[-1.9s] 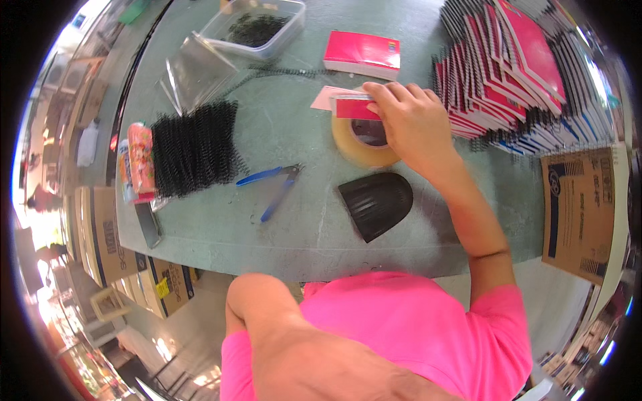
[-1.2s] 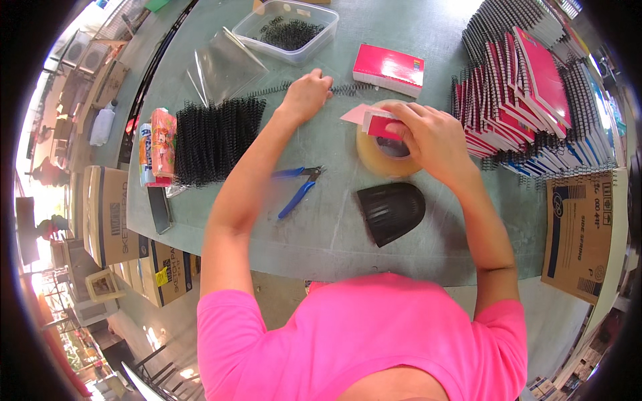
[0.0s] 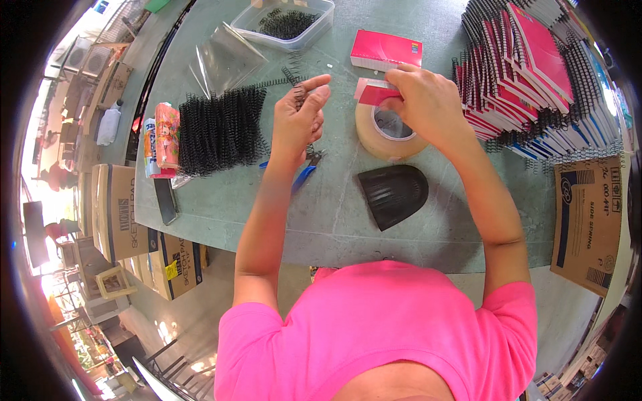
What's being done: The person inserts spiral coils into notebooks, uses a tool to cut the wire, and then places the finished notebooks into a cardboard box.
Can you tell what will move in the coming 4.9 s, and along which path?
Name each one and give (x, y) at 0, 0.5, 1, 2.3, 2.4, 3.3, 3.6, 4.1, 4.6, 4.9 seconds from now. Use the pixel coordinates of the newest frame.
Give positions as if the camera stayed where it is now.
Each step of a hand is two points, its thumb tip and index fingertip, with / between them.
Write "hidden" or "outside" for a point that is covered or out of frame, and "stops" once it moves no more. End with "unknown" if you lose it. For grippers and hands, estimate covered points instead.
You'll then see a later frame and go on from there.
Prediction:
small pink notebook: (393, 96) (402, 103) (395, 105) stops
black spiral coil: (299, 96) (306, 103) (315, 111) (339, 100) (342, 102) (348, 98) (343, 98) (337, 101) (323, 97) (323, 111)
left hand: (327, 94)/(328, 80) (353, 95)/(367, 90) (320, 107)/(319, 96) (346, 102)/(346, 93) (350, 103)/(348, 95) (351, 112)/(341, 90) (349, 112)/(344, 87) (338, 101)/(338, 109) (341, 102)/(334, 89) (389, 181)/(389, 160)
right hand: (383, 101)/(395, 89) (379, 103)/(381, 93) (363, 103)/(379, 103) (370, 96)/(367, 87) (369, 98)/(368, 91) (370, 100)/(364, 85) (372, 105)/(365, 91) (382, 104)/(376, 92) (368, 100)/(369, 90) (357, 106)/(361, 92)

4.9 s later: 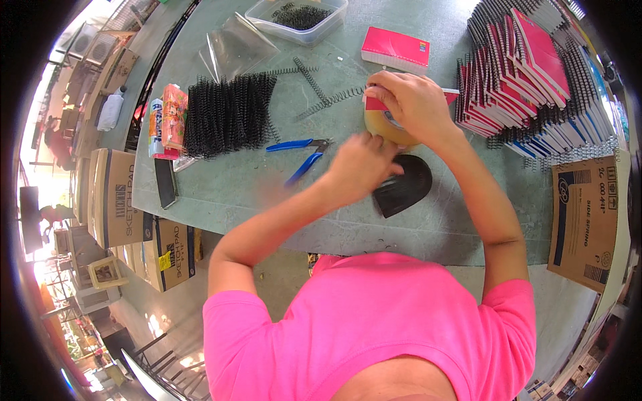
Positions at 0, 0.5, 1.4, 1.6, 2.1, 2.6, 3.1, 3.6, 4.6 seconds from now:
small pink notebook: (405, 100) (410, 101) (401, 99) (397, 98) (408, 98) (426, 103) (441, 104) (417, 104) (439, 84)
black spiral coil: (336, 98) (333, 92) (337, 103) (336, 80) (350, 77) (368, 74) (389, 72) (404, 97) (440, 66)
black rubber pad: (400, 184) (391, 185) (391, 186) (393, 172) (373, 141) (401, 118) (413, 124) (398, 184) (398, 184)
left hand: (394, 171)/(396, 150) (388, 146)/(377, 124) (392, 186)/(384, 162) (394, 163)/(396, 135) (372, 126)/(386, 113) (390, 95)/(405, 76) (418, 105)/(430, 89) (425, 144)/(428, 126) (400, 61)/(364, 12)
right hand: (369, 95)/(373, 83) (384, 95)/(383, 84) (373, 92)/(373, 81) (386, 85)/(389, 73) (421, 100)/(417, 90) (420, 102)/(419, 91) (422, 111)/(414, 92) (419, 113)/(413, 92) (451, 108)/(442, 90)

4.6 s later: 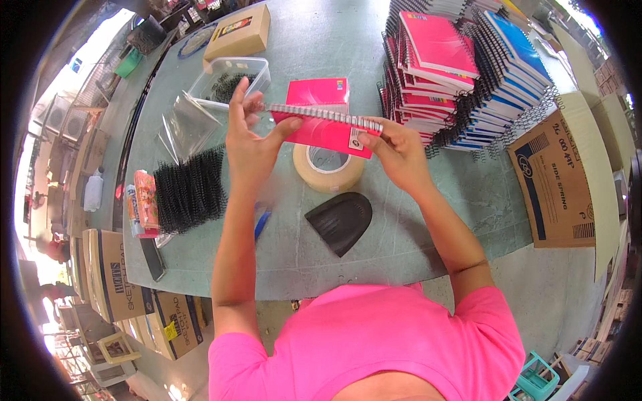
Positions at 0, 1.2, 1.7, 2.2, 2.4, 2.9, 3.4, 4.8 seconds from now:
small pink notebook: (326, 130) (445, 46) stops
small pink notebook: (318, 92) (325, 110) (328, 141) (326, 141) (324, 142) (330, 145) (329, 143) (324, 150)
black spiral coil: (321, 114) (424, 50) stops
black spiral coil: (225, 146) (225, 146) (224, 146) (231, 162) (245, 168) (254, 167) (267, 165) (260, 161)
black spiral coil: (246, 150) (246, 150) (246, 150) (231, 154) (274, 160) stops
left hand: (298, 118)/(260, 83) (302, 110)/(307, 97) (249, 136)/(237, 142) (253, 167)/(241, 149) (247, 178)/(243, 160) (292, 161)/(297, 154) (281, 158)/(280, 153) (280, 153)/(275, 140)
right hand: (359, 142)/(348, 128) (357, 98)/(353, 61) (344, 132)/(339, 124) (310, 141)/(311, 129) (307, 139)/(312, 133) (310, 139)/(305, 133) (292, 155)/(307, 143) (297, 149)/(296, 142)

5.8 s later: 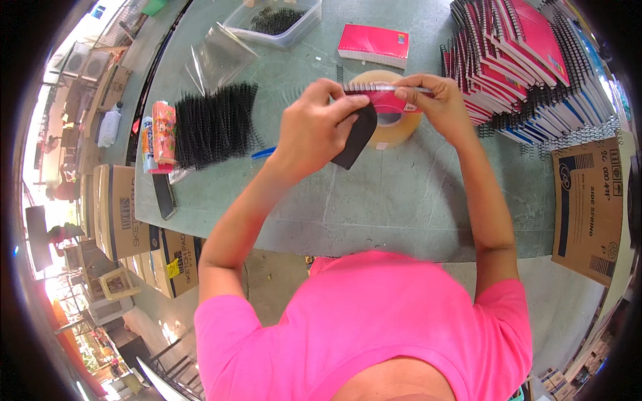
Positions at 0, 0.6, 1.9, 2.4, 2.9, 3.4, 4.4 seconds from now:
small pink notebook: (386, 99) (387, 95) (380, 91) (380, 89) (382, 91) (448, 9) hidden
black spiral coil: (341, 88) (379, 84) (371, 82) (369, 73) (368, 77) outside hidden
black rubber pad: (353, 134) (349, 69) (384, 187) stops
left hand: (349, 117)/(360, 102) (338, 51)/(336, 25) (412, 93)/(416, 77) (424, 94)/(430, 89) (417, 103)/(428, 94) (409, 28)/outside (349, 53)/(358, 44)
right hand: (394, 94)/(391, 88) (402, 96)/(397, 86) (409, 100)/(405, 99) (415, 101)/(415, 98) (415, 106)/(414, 98) (518, 44)/(513, 23) (530, 358)/(539, 360)

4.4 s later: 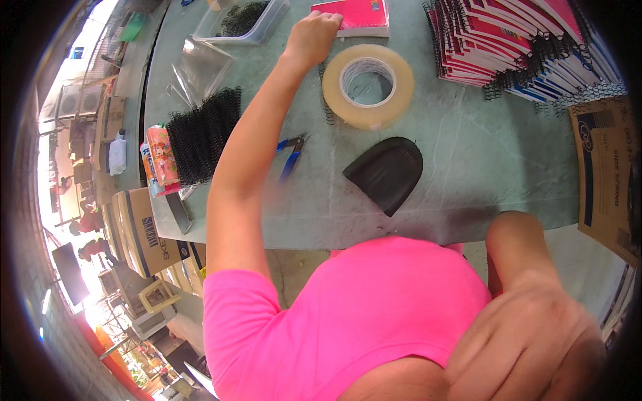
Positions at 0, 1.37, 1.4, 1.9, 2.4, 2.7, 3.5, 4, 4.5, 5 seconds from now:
small pink notebook: (350, 14) (378, 68) (379, 67) (386, 71) (378, 70) (385, 69) (379, 68) (380, 68) (375, 63) (374, 66)
black spiral coil: (325, 95) (252, 115) (268, 117) (254, 105) (226, 118) (255, 112) (186, 172) (218, 140) (231, 133) (218, 120)
blue-handled wire cutters: (290, 152) (290, 152) (290, 152) (290, 152) (290, 152) (290, 152) (290, 152) (286, 160) (277, 103) (291, 97)
left hand: (328, 34)/(335, 23) (314, 101)/(305, 71) (322, 105)/(313, 74) (321, 80)/(313, 75) (304, 77)/(299, 67) (319, 91)/(317, 85) (318, 73)/(302, 69) (290, 175)/(291, 139) (286, 111)/(276, 98) (292, 102)/(283, 95)
right hand: outside (350, 67)/(343, 57) (351, 69)/(344, 58) (336, 78)/(349, 72) (332, 66)/(332, 53) (351, 77)/(344, 64) (341, 72)/(335, 64) (334, 73)/(333, 57) (326, 68)/(332, 53) (326, 73)/(328, 61)

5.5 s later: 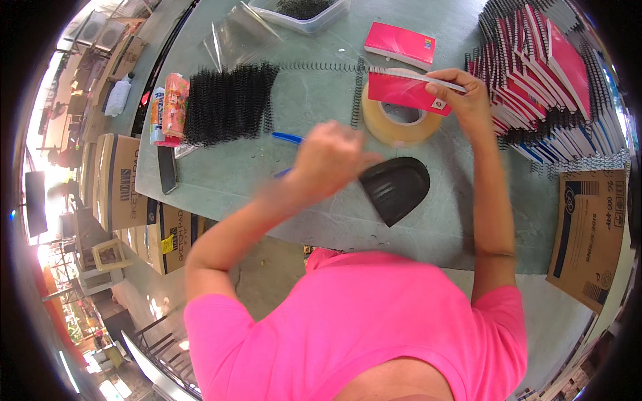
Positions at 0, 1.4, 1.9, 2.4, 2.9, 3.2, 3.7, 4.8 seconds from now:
small pink notebook: (413, 91) (420, 105) (406, 96) (409, 104) (401, 99) (404, 112) (398, 112) (567, 56)
black spiral coil: (329, 67) (366, 68) (393, 82) (398, 91) (394, 81) (390, 96) (382, 94) (550, 46)
black rubber pad: (395, 188) (400, 119) (411, 154) (392, 191) stops
left hand: (366, 169)/(355, 141) (401, 99)/(416, 80) (414, 130)/(427, 114) (417, 98)/(418, 82) (446, 124)/(455, 113) (438, 123)/(441, 118) (433, 129)/(441, 118) (361, 84)/(356, 82)
right hand: (426, 87)/(425, 78) (421, 110)/(420, 93) (420, 110)/(411, 93) (427, 113)/(422, 104) (431, 117)/(430, 116) (430, 119)/(430, 114) (429, 126)/(427, 123) (563, 74)/(568, 59)

